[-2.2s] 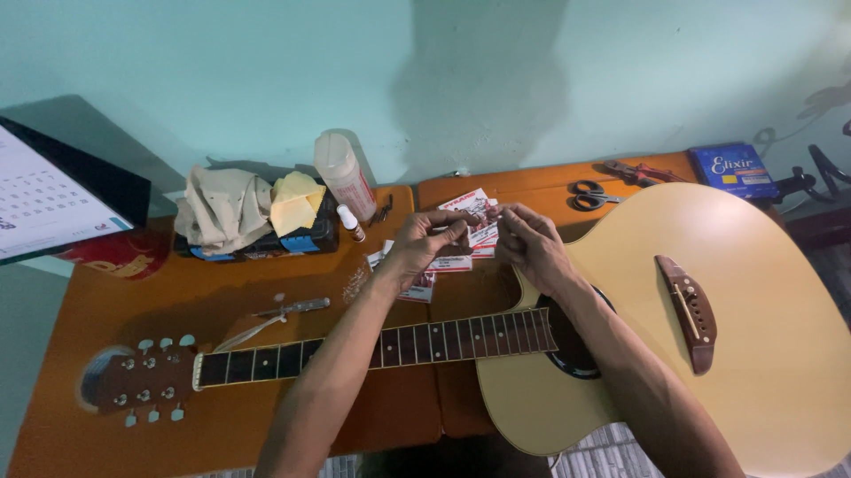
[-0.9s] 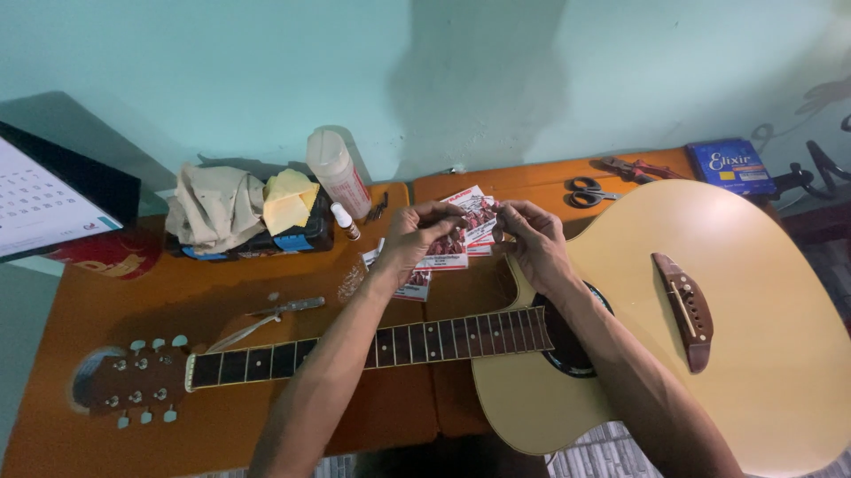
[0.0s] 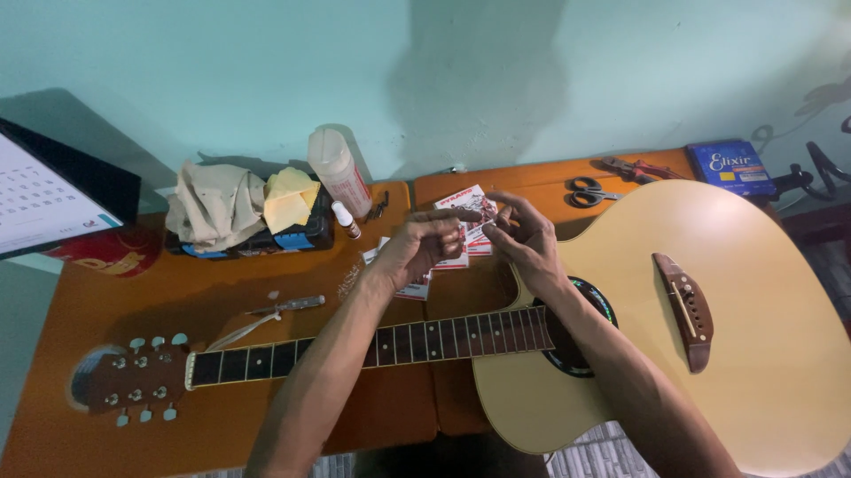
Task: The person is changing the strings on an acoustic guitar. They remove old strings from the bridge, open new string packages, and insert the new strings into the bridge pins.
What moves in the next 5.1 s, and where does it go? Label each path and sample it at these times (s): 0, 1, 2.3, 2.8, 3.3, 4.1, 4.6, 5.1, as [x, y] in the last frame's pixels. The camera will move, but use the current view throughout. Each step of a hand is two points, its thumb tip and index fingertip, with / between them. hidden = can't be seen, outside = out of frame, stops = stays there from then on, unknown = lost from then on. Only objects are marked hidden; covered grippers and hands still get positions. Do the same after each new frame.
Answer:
left hand: [457, 221]/[468, 214] [469, 244]/[474, 205] [447, 226]/[464, 220] [470, 227]/[472, 219] [466, 217]/[470, 218] [466, 228]/[472, 215] [461, 220]/[466, 212] [465, 218]/[467, 215]
right hand: [481, 229]/[487, 199] [506, 213]/[498, 206] [518, 197]/[501, 239] [497, 224]/[494, 216] [506, 214]/[492, 224] [502, 212]/[497, 215] stops

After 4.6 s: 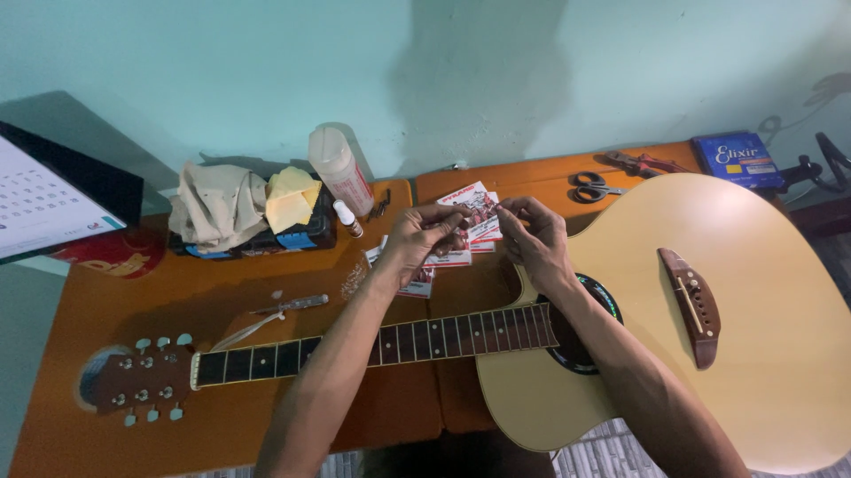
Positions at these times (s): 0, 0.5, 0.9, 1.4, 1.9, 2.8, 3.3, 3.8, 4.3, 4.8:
right hand: [501, 209]/[499, 210] [504, 209]/[500, 208] [505, 211]/[501, 202] [504, 212]/[496, 211] [494, 212]/[495, 198] [484, 219]/[485, 211] [485, 221]/[489, 212] [483, 223]/[487, 217] [483, 221]/[486, 218] [483, 222]/[480, 216]

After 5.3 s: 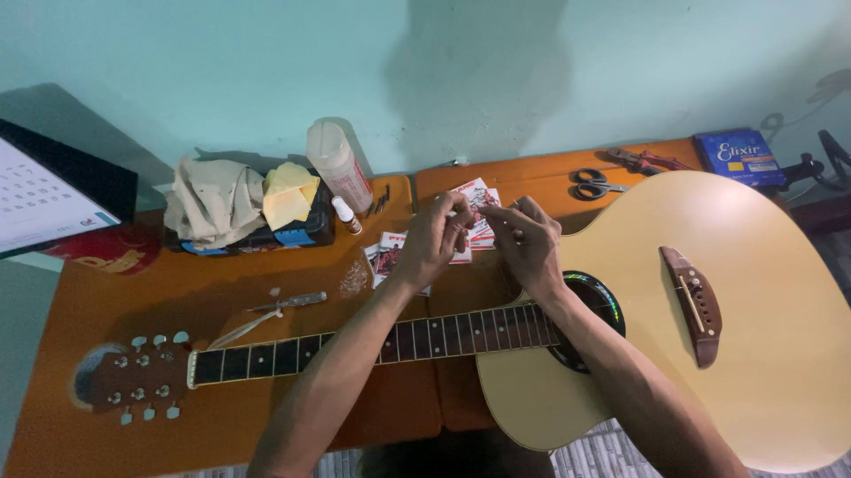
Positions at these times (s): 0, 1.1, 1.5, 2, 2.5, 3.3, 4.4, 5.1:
left hand: [469, 214]/[468, 216] [462, 205]/[462, 211] [467, 204]/[467, 215] [466, 204]/[465, 209] [471, 214]/[469, 222] [472, 212]/[471, 219] [440, 188]/[448, 201] [403, 176]/[409, 183]
right hand: [493, 216]/[486, 212] [483, 223]/[477, 216] [488, 222]/[481, 221] [486, 222]/[482, 222] [486, 222]/[485, 220] [493, 217]/[495, 218] [514, 199]/[512, 198] [517, 203]/[513, 187]

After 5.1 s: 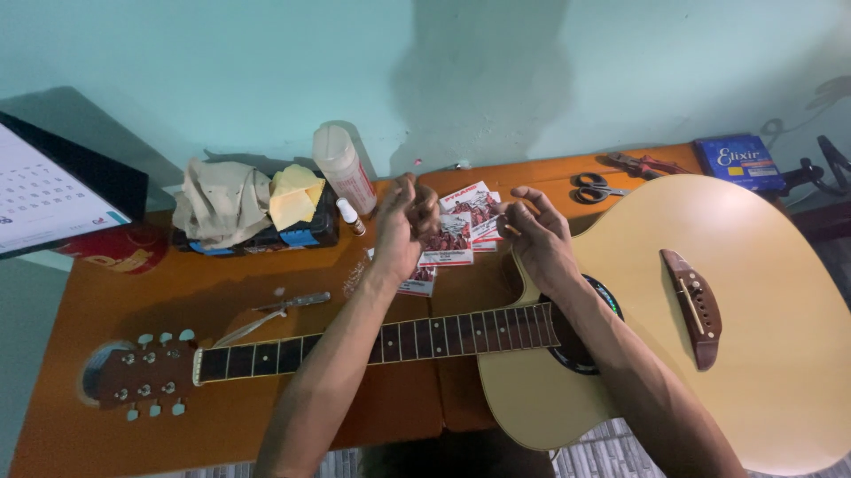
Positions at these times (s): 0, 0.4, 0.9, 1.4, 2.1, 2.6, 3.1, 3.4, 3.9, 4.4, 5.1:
thin metal guitar string: [465, 206] [461, 207] [461, 212] [473, 228] [483, 215] [479, 218] [473, 225] [473, 226] [473, 230] [477, 234] [468, 248]
left hand: [406, 179]/[412, 186] [385, 173]/[401, 183] [389, 173]/[425, 197] [473, 221]/[475, 232] [455, 207]/[459, 202] [468, 214]/[473, 207] [418, 181]/[457, 220] [392, 185]/[454, 192] [342, 184]/[413, 208] [376, 180]/[425, 249] [345, 195]/[394, 242]
right hand: [517, 206]/[513, 190] [510, 212]/[507, 201] [500, 229]/[499, 180] [476, 234]/[472, 207] [509, 213]/[503, 216] [484, 230]/[482, 205] [525, 200]/[514, 215] [539, 202]/[532, 222] [525, 211]/[522, 236] [565, 198]/[561, 224] [571, 221]/[567, 240]

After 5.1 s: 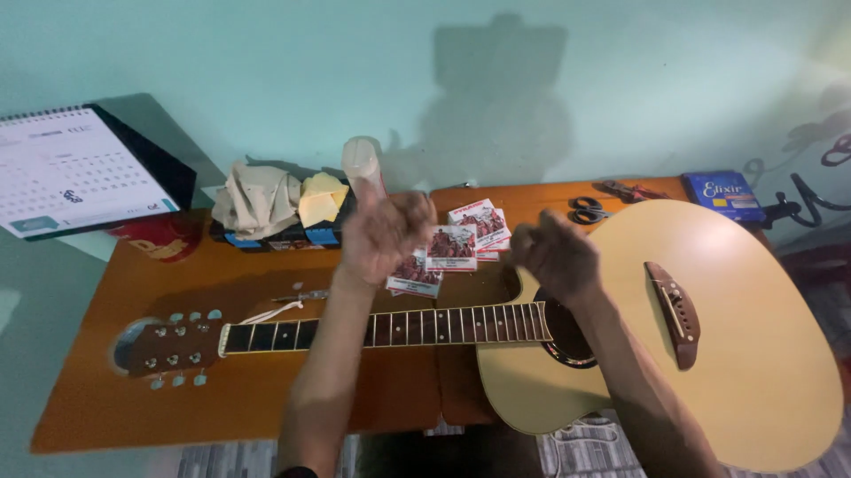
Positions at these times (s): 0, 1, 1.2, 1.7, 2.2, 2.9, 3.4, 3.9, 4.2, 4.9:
thin metal guitar string: [472, 236] [493, 259] [479, 243] [478, 242] [454, 242] [379, 271] [384, 262] [405, 261] [375, 249] [358, 235]
left hand: [371, 185]/[410, 226] [405, 256]/[398, 293] [356, 219]/[413, 232] [403, 264]/[401, 282] [323, 251]/[333, 271] [274, 286]/[275, 287] [352, 256]/[355, 253] [396, 264]/[400, 263] [380, 250]/[382, 255] [355, 234]/[363, 241]
right hand: [561, 218]/[557, 235] [589, 222]/[576, 220] [587, 221]/[591, 243] [594, 194]/[606, 219] [602, 203]/[604, 227] [478, 255]/[477, 261] [411, 277]/[419, 290] [409, 267]/[421, 280] [412, 222]/[419, 220] [406, 198]/[400, 197]

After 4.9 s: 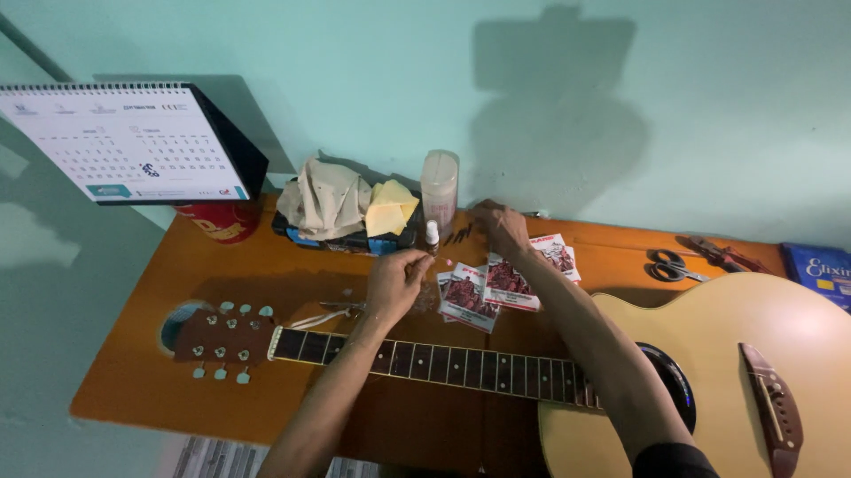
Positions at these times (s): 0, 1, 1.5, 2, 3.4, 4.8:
thin metal guitar string: [431, 258] [433, 258] [690, 332] [833, 404] [814, 410] [802, 405]
black bridge pin: [472, 222] [508, 224] [811, 355] outside [850, 407] [834, 401]
left hand: [429, 257]/[434, 265] [434, 258]/[437, 260] [693, 335]/[689, 340] [835, 411]/[818, 406] [809, 413]/[806, 409] [798, 409]/[802, 411]
right hand: [476, 220]/[469, 217] [516, 225]/[513, 221] [803, 381]/[794, 362] [842, 419]/[850, 403] [813, 424]/[823, 412] [803, 421]/[805, 411]

